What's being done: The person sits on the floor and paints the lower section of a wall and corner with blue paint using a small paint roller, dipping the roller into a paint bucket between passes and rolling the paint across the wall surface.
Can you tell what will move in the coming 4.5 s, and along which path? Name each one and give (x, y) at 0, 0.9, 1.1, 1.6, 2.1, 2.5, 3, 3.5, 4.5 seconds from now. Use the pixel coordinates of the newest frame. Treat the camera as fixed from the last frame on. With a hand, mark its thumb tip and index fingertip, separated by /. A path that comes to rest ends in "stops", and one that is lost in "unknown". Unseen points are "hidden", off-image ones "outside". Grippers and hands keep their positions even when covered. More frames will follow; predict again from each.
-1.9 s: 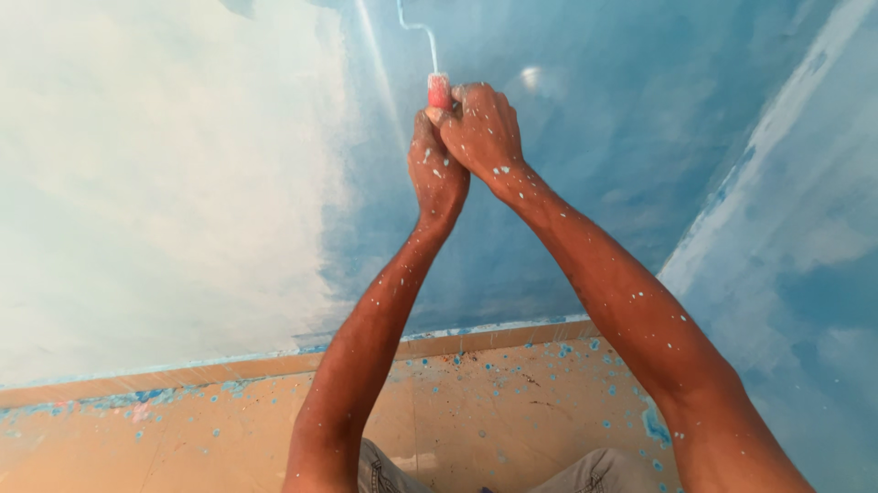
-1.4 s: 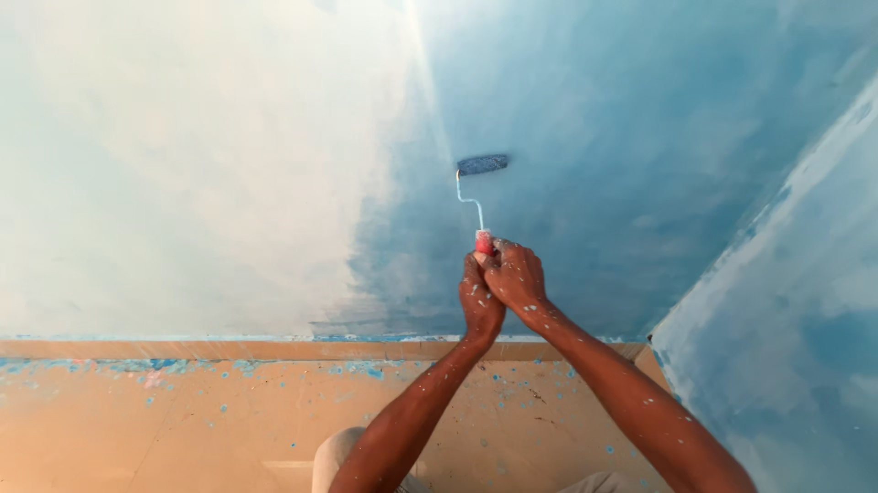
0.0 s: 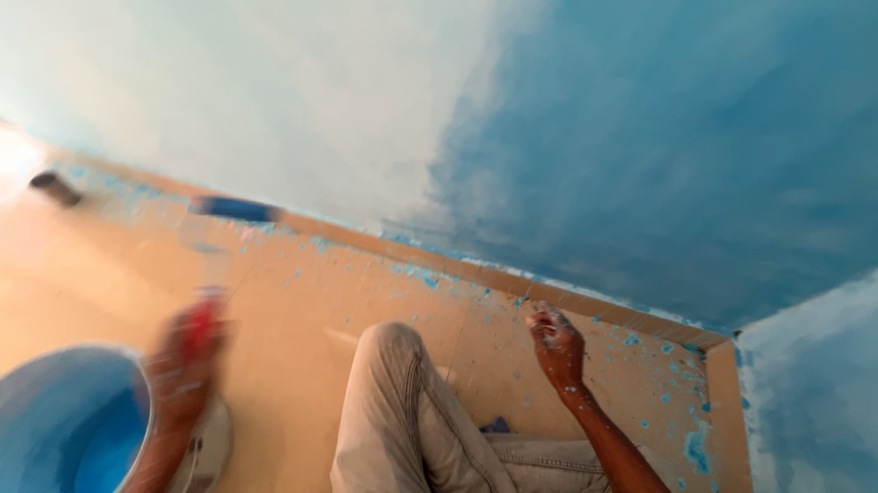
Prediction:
small paint roller with red handle: (215, 263) (131, 428) (144, 432) (131, 433) (114, 435) outside outside outside hidden
left hand: (218, 328)/(191, 314) (104, 452)/(98, 447) (134, 445)/(119, 442) (159, 449)/(154, 447) (87, 483)/outside outside outside outside unknown
right hand: (527, 318)/(536, 307) (568, 300)/(570, 294) (586, 299)/(585, 312) (566, 303)/(581, 294) (547, 292)/(554, 267) (534, 288)/(544, 266) (545, 298)/(554, 280) (556, 326)/(562, 308) (504, 372)/(512, 354)

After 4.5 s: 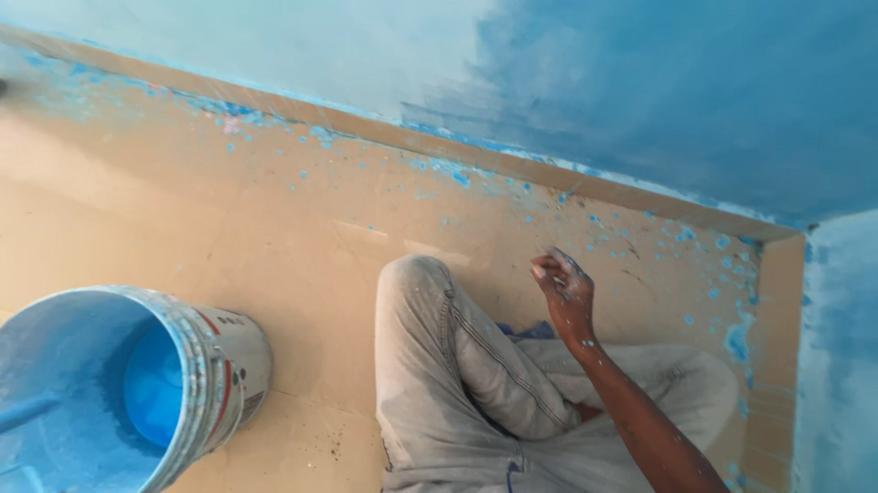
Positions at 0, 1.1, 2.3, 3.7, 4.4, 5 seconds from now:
small paint roller with red handle: hidden (487, 175) (494, 158) (516, 159) (516, 188) (568, 133)
right hand: (537, 268)/(544, 249) (507, 209)/(487, 219) (477, 179)/(474, 179) (503, 181)/(500, 179) (504, 204)/(500, 206) (550, 173)/(545, 169)

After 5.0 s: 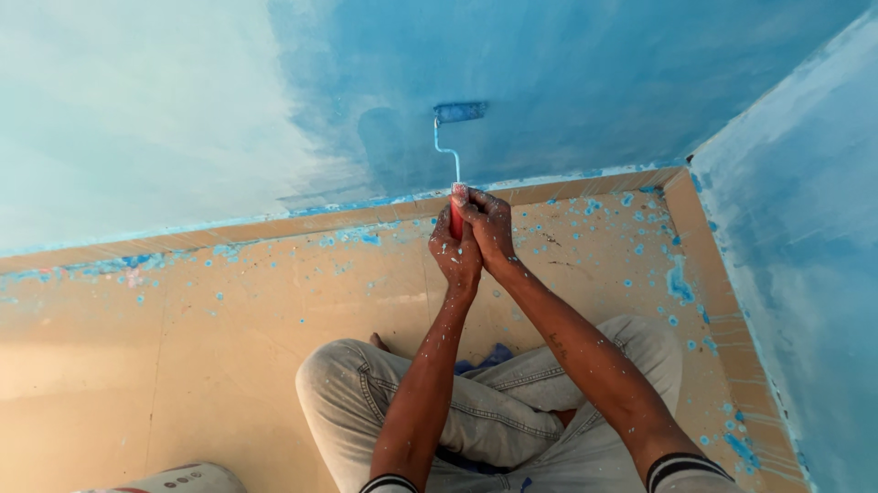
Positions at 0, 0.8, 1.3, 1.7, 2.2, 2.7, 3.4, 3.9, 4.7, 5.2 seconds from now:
small paint roller with red handle: (456, 157) (466, 168) (480, 215) (485, 200) (497, 210) (504, 195) (507, 221) (529, 197) (544, 195) (545, 208)
left hand: (466, 213)/(460, 201) (479, 216)/(472, 207) (492, 244)/(487, 231) (499, 237)/(491, 224) (510, 244)/(503, 232) (519, 235)/(511, 224) (524, 251)/(516, 241) (546, 238)/(535, 225) (564, 239)/(550, 224) (566, 246)/(552, 235)
right hand: (456, 199)/(452, 196) (466, 200)/(462, 197) (476, 231)/(473, 229) (484, 221)/(479, 224) (495, 232)/(491, 229) (502, 220)/(497, 222) (507, 237)/(501, 241) (530, 224)/(522, 220) (546, 226)/(540, 221) (546, 231)/(540, 233)

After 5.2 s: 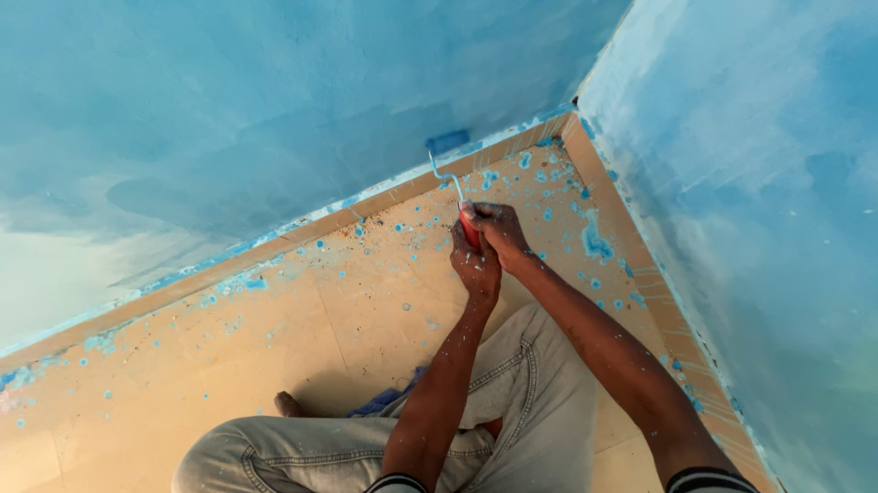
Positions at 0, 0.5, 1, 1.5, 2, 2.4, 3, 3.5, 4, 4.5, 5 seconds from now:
small paint roller with red handle: (456, 182) (466, 188) (487, 153) (481, 185) (495, 138) (486, 177) (503, 152) (515, 141) (510, 157) (516, 102) (503, 146)
left hand: (484, 220)/(469, 210) (492, 225)/(479, 213) (513, 206)/(496, 191) (510, 220)/(495, 208) (526, 192)/(505, 178) (514, 225)/(503, 206) (523, 219)/(513, 182) (534, 208)/(522, 175) (533, 212)/(525, 175) (541, 180)/(522, 147) (526, 205)/(516, 173)
right hand: (464, 205)/(460, 207) (474, 214)/(469, 211) (497, 191)/(490, 184) (488, 206)/(485, 208) (508, 177)/(501, 170) (495, 204)/(492, 202) (513, 181)/(506, 175) (522, 173)/(517, 168) (517, 175)/(511, 173) (528, 145)/(522, 140) (511, 166)/(505, 168)

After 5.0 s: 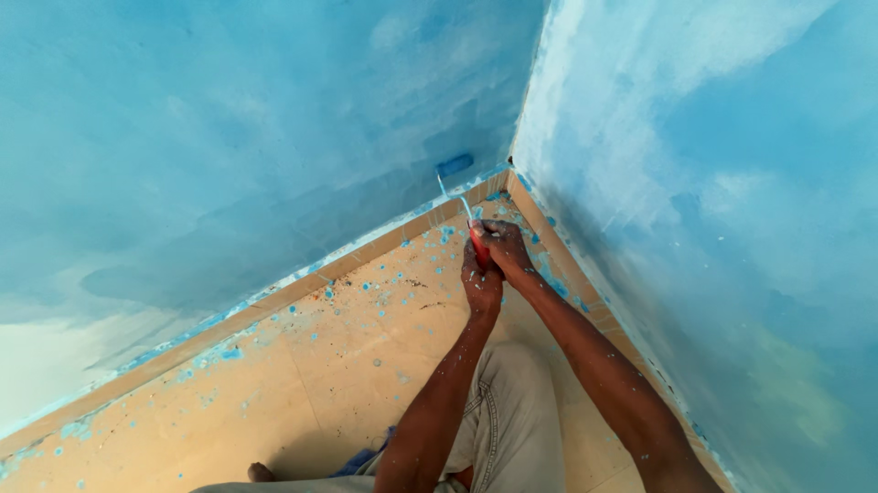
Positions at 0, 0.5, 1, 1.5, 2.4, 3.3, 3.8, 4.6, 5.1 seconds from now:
small paint roller with red handle: (464, 201) (464, 145) (445, 149) (440, 203) (424, 211) (409, 192) (397, 223) (385, 236) (367, 188)
left hand: (492, 254)/(479, 225) (492, 209)/(474, 180) (478, 213)/(458, 186) (470, 248)/(452, 217) (453, 258)/(438, 229) (439, 248)/(420, 222) (428, 270)/(410, 243) (413, 279)/(399, 252) (400, 251)/(382, 226)
right hand: (473, 219)/(470, 221) (474, 175)/(471, 171) (457, 183)/(454, 183) (444, 218)/(440, 222) (426, 227)/(428, 229) (416, 218)/(416, 215) (400, 241)/(402, 235) (387, 252)/(390, 248) (379, 226)/(377, 217)

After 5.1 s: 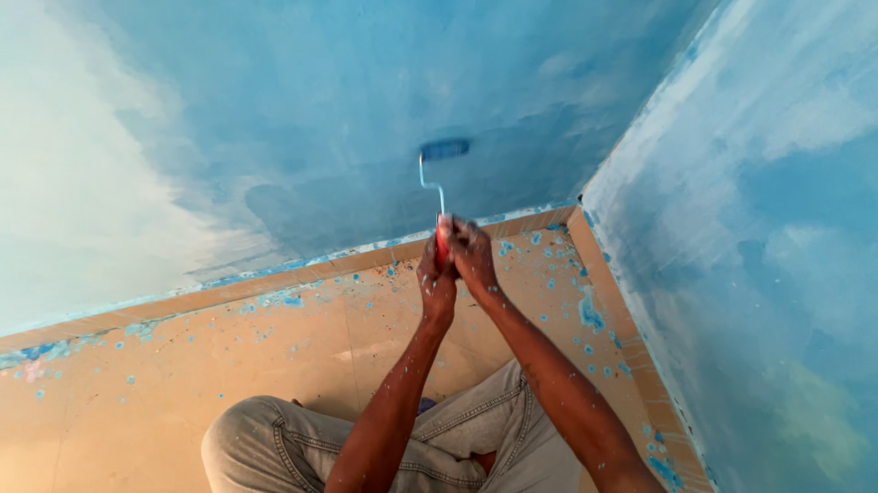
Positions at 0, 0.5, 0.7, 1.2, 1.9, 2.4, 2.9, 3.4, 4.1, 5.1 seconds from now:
small paint roller with red handle: (440, 192) (429, 187) (425, 189) (428, 175) (440, 150) (424, 191) (414, 170) (391, 160) (393, 191) (390, 212)
left hand: (453, 254)/(443, 229) (441, 250)/(430, 227) (435, 252)/(427, 229) (435, 239)/(432, 218) (449, 220)/(443, 193) (441, 245)/(428, 221) (427, 233)/(427, 216) (411, 229)/(403, 207) (406, 244)/(398, 225) (404, 247)/(403, 234)
right hand: (443, 227)/(441, 220) (431, 224)/(430, 216) (426, 226)/(426, 216) (427, 213)/(426, 205) (444, 192)/(441, 183) (430, 218)/(428, 213) (415, 207)/(415, 198) (399, 205)/(398, 196) (397, 224)/(395, 218) (391, 231)/(392, 236)

